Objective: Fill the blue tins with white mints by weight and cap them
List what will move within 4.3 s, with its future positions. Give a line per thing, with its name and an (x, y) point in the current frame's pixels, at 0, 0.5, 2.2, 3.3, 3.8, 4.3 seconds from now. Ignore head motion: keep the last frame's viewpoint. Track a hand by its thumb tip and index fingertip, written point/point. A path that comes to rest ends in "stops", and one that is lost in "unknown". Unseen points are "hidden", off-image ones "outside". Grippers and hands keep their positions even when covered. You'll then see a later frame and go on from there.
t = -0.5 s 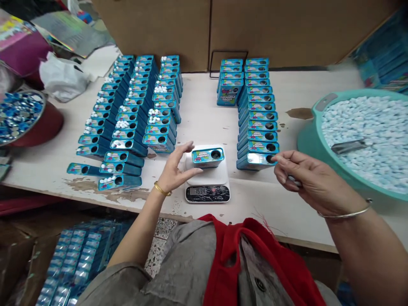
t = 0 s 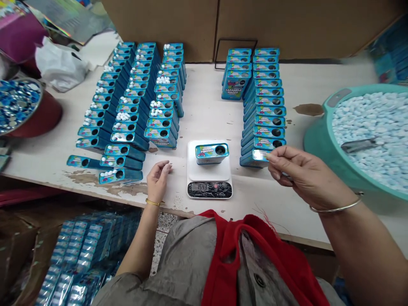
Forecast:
blue mint tin: (159, 136) (159, 136) (160, 136) (210, 154) stops
left hand: (169, 165)/(170, 162) (171, 166)/(170, 162) (163, 143)/(162, 144) (181, 157)/(179, 157) (183, 160)/(182, 160) (206, 170)/(196, 141)
right hand: (268, 155)/(272, 163) (242, 147)/(247, 153) unknown

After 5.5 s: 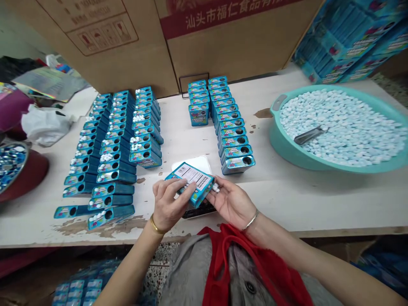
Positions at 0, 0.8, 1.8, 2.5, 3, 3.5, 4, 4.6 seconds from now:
blue mint tin: (190, 184) (188, 175) (188, 175) (199, 116) stops
blue mint tin: (144, 158) (144, 158) (144, 158) (144, 158) (144, 158) (152, 165) (197, 173) (193, 173)
handful of white mints: (215, 187) (227, 203) (232, 214) (237, 200) (241, 204) (236, 216) (239, 215) hidden
left hand: (186, 192)/(195, 185) (205, 205)/(206, 194) (219, 206)/(216, 188) (197, 121)/(197, 106) (188, 133)/(180, 112) (154, 168)/(154, 168) (206, 180)/(202, 170) (244, 216)/(243, 213)
right hand: (214, 178)/(211, 174) (227, 193)/(217, 192) (228, 203)/(223, 202) (233, 188)/(226, 190) (234, 193)/(228, 192) (230, 204)/(223, 205) (236, 203)/(227, 204) (238, 200)/(225, 199)

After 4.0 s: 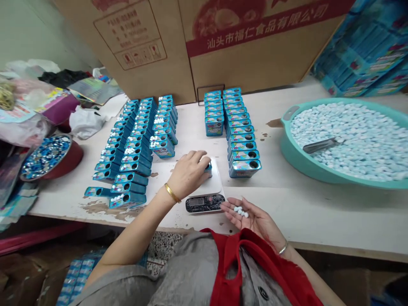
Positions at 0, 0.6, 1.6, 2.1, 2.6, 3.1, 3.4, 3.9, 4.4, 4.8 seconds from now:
blue mint tin: (205, 169) (201, 170) (204, 142) (216, 130) stops
blue mint tin: (162, 148) (162, 148) (162, 148) (162, 148) (166, 151) (206, 170) (202, 169) stops
handful of white mints: (241, 212) hidden (233, 199) (237, 196) (236, 208) (242, 214) (240, 212) (237, 209) (231, 189) (226, 191)
left hand: (212, 175)/(209, 166) (246, 213)/(245, 212) (202, 147)/(203, 137) (205, 133)/(202, 120) (170, 152)/(168, 153) (212, 174)/(207, 171) (174, 157)/(172, 156) (172, 173)/(170, 168) (202, 186)/(197, 165) (199, 178)/(195, 160)
right hand: (239, 201)/(230, 200) (241, 198)/(229, 197) (230, 189)/(224, 190) (234, 188)/(229, 188) (231, 198)/(225, 197) (238, 203)/(231, 203) (238, 203)/(230, 202) (235, 201)/(228, 199) (231, 180)/(222, 178) (226, 182)/(217, 180)

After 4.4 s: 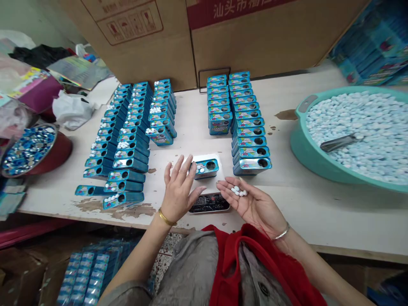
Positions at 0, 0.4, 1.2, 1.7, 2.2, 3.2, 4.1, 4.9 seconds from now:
handful of white mints: (238, 191) (232, 193) (237, 204) (236, 189) (260, 219) hidden hidden hidden
left hand: (205, 187)/(200, 164) (202, 180)/(199, 159) (231, 208)/(234, 206) (217, 171)/(223, 166) (259, 229)/(256, 226) (242, 208)/(240, 210) (192, 160)/(195, 158) (189, 165)/(190, 164)
right hand: (238, 181)/(228, 179) (232, 183)/(222, 181) (234, 189)/(233, 192) (239, 176)/(224, 172) (256, 209)/(245, 206) (242, 194)/(228, 189) (254, 191)/(244, 188) (261, 193)/(254, 195)

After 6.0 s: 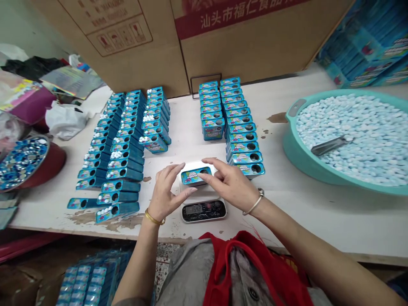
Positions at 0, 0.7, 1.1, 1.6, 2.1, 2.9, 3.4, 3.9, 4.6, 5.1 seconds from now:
blue mint tin: (196, 177) (212, 135) stops
blue mint tin: (153, 143) (153, 143) (152, 144) (197, 172) (199, 177) stops
left hand: (196, 190)/(188, 165) (206, 140)/(202, 127) (155, 149)/(153, 144) (198, 175)/(193, 173) (155, 156)/(155, 148) (152, 165)/(155, 162) (197, 199)/(204, 191) (198, 174)/(195, 174) (248, 239)/(248, 230) (177, 196)/(176, 187)
right hand: (200, 174)/(200, 163) (238, 204)/(233, 202) (231, 207)/(228, 205) (235, 204)/(231, 196) (237, 206)/(232, 200) (236, 204)/(234, 200) (214, 198)/(210, 204) (224, 193)/(224, 184) (235, 206)/(234, 216) (240, 212)/(237, 210)

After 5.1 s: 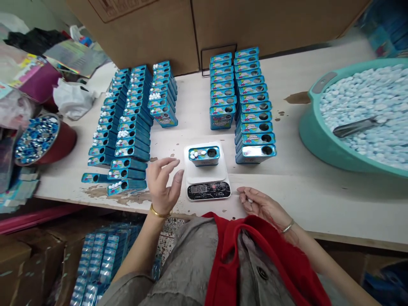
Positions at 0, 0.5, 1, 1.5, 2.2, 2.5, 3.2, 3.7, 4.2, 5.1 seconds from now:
blue mint tin: (204, 156) (204, 156) (205, 143) (217, 124) stops
blue mint tin: (163, 115) (163, 115) (163, 115) (163, 115) (169, 130) (181, 155) (174, 159) (174, 159) (175, 157) (215, 132)
left hand: (181, 172)/(180, 163) (207, 174)/(203, 151) (206, 149)/(206, 134) (212, 121)/(208, 107) (169, 132)/(167, 131) (182, 156)/(179, 157) (148, 184)/(147, 178) (155, 172)/(154, 163) (171, 156)/(175, 156) (206, 125)/(201, 111)
right hand: (243, 192)/(240, 190) (243, 190)/(239, 190) (242, 186)/(237, 189) (240, 181)/(231, 182) (205, 172)/(198, 169) (207, 173)/(203, 171) (218, 194)/(217, 194) (187, 171)/(192, 172) (188, 179)/(191, 183) (218, 178)/(215, 185)

